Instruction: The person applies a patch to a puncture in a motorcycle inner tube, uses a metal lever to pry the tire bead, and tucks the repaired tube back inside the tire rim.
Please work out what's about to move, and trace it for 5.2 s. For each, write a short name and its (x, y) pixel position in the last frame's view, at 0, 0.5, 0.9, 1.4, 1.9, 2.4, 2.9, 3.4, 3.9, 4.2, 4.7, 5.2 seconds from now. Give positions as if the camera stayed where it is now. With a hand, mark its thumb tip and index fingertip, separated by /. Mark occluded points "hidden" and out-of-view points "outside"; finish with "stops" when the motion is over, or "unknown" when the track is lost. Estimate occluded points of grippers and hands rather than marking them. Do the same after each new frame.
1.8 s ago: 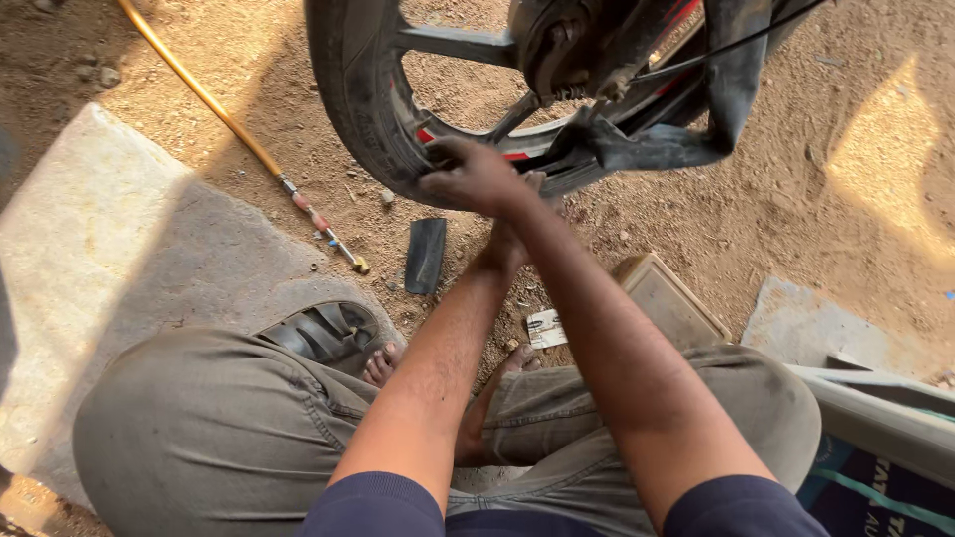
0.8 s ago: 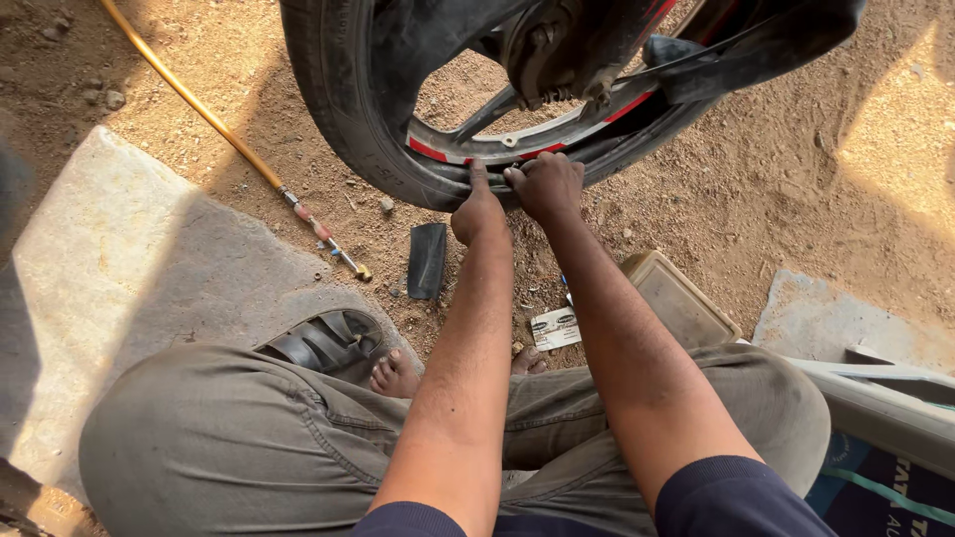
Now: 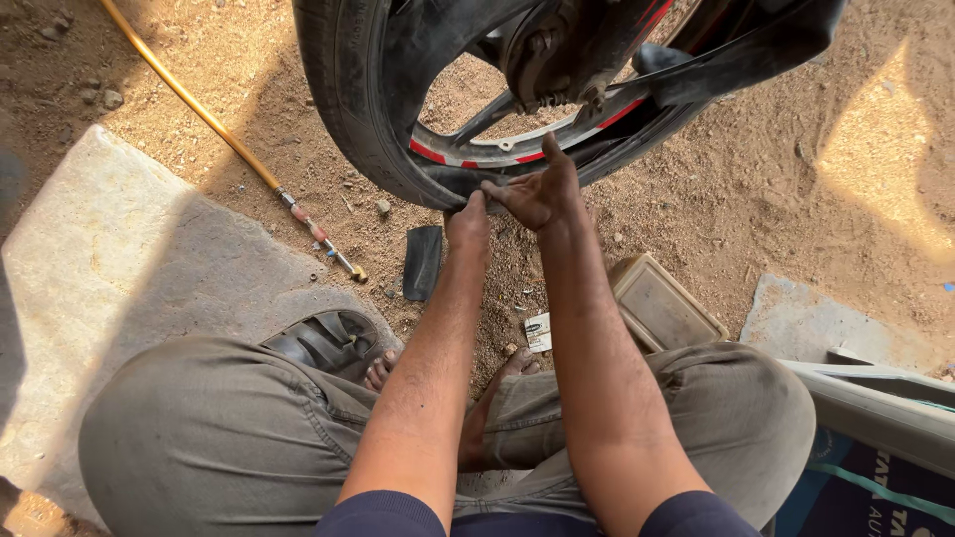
motorcycle front wheel with tire: (504, 92) (497, 84) (493, 82) (518, 90) (528, 58) (528, 58) (528, 58) (528, 58) (528, 58) (530, 54) (523, 65) (521, 64)
black inner tube: (701, 75) (691, 72) (685, 58) (699, 59) outside stops
left hand: (479, 195)/(470, 197) (480, 189)/(475, 195) (483, 183)/(479, 197) (492, 172)/(487, 175) (444, 219)/(442, 231) (313, 271)/(310, 270) (397, 269)/(385, 269) (454, 230)/(450, 224) (439, 217)/(432, 218) (424, 138)/(311, 99) (416, 120)/(319, 83) (415, 117)/(317, 83)
right hand: (550, 140)/(513, 176) (553, 134)/(528, 156) (561, 135)/(533, 145) (567, 137)/(536, 134) (565, 135)/(552, 134) (501, 199)/(493, 205) (493, 203)/(484, 213) (473, 227)/(467, 217) (483, 210)/(481, 207) (534, 147)/(530, 148) (525, 136)/(522, 133) (521, 134)/(524, 136)

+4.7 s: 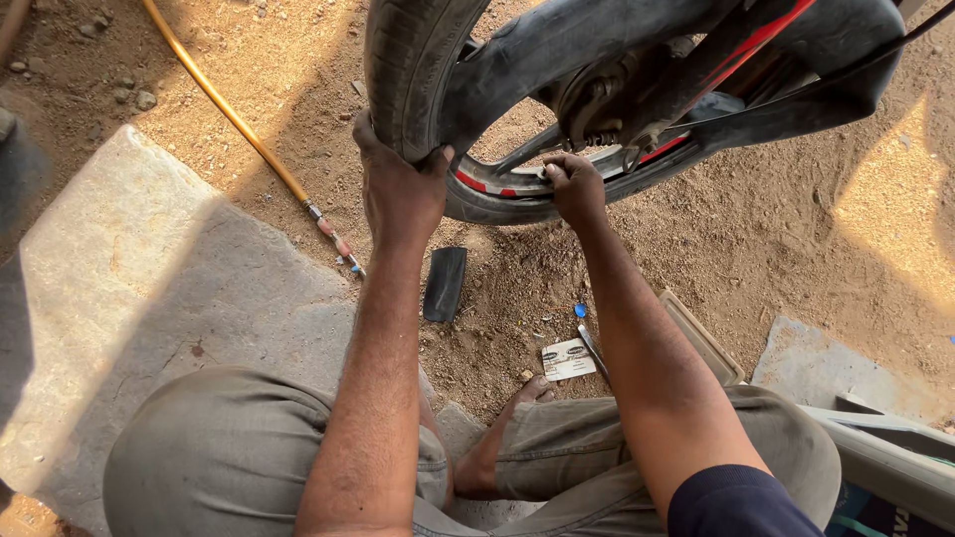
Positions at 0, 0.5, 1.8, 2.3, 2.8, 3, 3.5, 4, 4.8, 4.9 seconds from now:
motorcycle front wheel with tire: (560, 101) (558, 101) (556, 105) (564, 85) (599, 85) (606, 68) (596, 86) (558, 90) stops
black inner tube: (575, 33) (575, 33) (575, 33) (575, 33) (610, 50) (613, 21) (573, 65) (502, 56) (477, 62) (480, 59)
left hand: (449, 150)/(356, 107) (449, 147)/(354, 107) (448, 150)/(358, 110) (463, 182)/(405, 168) (455, 159)/(355, 121) (444, 106)/(336, 50) (450, 99)/(340, 63) (454, 174)/(394, 177) (463, 169)/(407, 198) (466, 174)/(405, 198)
right hand: (550, 166)/(546, 162) (546, 164)/(548, 166) (579, 157)/(555, 172) (522, 194)/(518, 207) (604, 83)/(610, 78) (610, 32)/(610, 31) (544, 121)/(533, 129) (515, 169)/(523, 177) (510, 236)/(505, 215) (512, 238)/(505, 215)

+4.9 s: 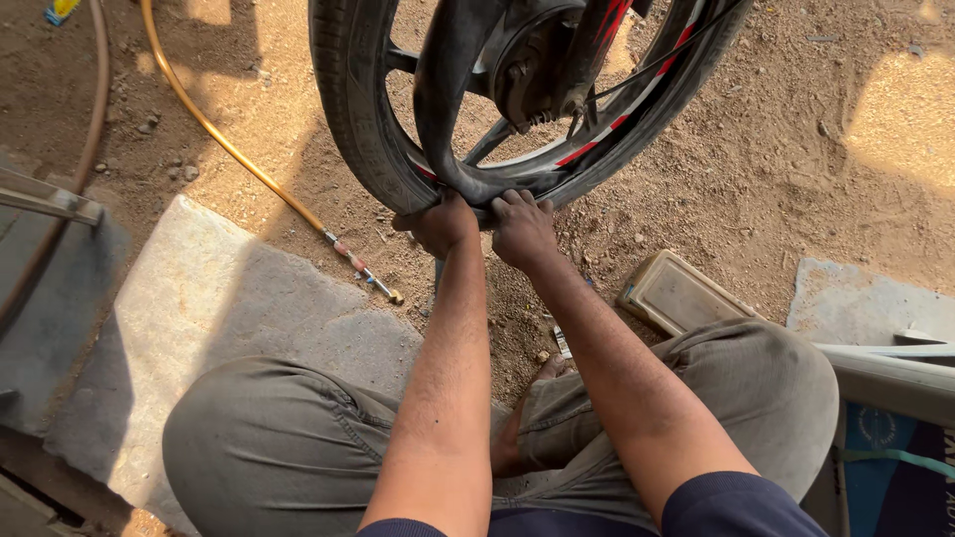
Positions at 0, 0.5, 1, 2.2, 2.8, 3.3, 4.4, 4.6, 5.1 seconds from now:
motorcycle front wheel with tire: (507, 90) (508, 93) (505, 93) (530, 93) (507, 99) (491, 105) (510, 98) stops
black inner tube: (445, 82) (441, 79) (438, 86) (479, 85) (452, 94) (438, 115) (449, 104) (453, 96) (466, 115)
left hand: (447, 181)/(401, 214) (448, 192)/(397, 196) (439, 192)/(383, 203) (441, 222)/(403, 218) (434, 192)/(374, 194) (463, 202)/(415, 210) (406, 193)/(357, 191) (390, 111)/(291, 74) (405, 168)/(325, 155)
right hand: (504, 232)/(495, 213) (436, 161)/(444, 141) (458, 178)/(449, 198) (571, 186)/(571, 162) (513, 221)/(504, 194) (533, 220)/(523, 196) (468, 170)/(467, 162) (467, 153)/(463, 151) (502, 197)/(500, 192)

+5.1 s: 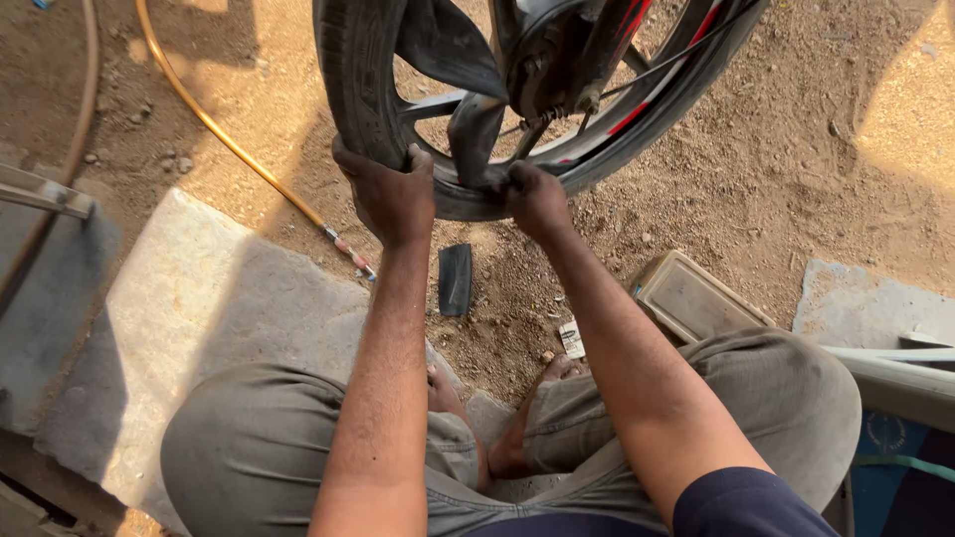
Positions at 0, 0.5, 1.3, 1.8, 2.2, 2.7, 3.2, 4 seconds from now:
black inner tube: (475, 101) (486, 104) (461, 73) stops
black rubber piece: (455, 280) (455, 280) (444, 266) (436, 296) (450, 300) (438, 266) (484, 260) (480, 297)
left hand: (412, 153)/(332, 138) (422, 150)/(347, 147) (432, 256)/(423, 258) (444, 251)/(437, 250) (446, 250)/(445, 247) (452, 246)/(445, 233) (455, 210)/(412, 206) (273, 182)/(266, 149)
right hand: (509, 186)/(507, 181) (577, 129)/(590, 125) (463, 269)/(475, 270) (497, 247)/(499, 241) (480, 258)/(503, 238) (469, 274)/(472, 244) (497, 257)/(489, 237) (493, 264)/(485, 233)

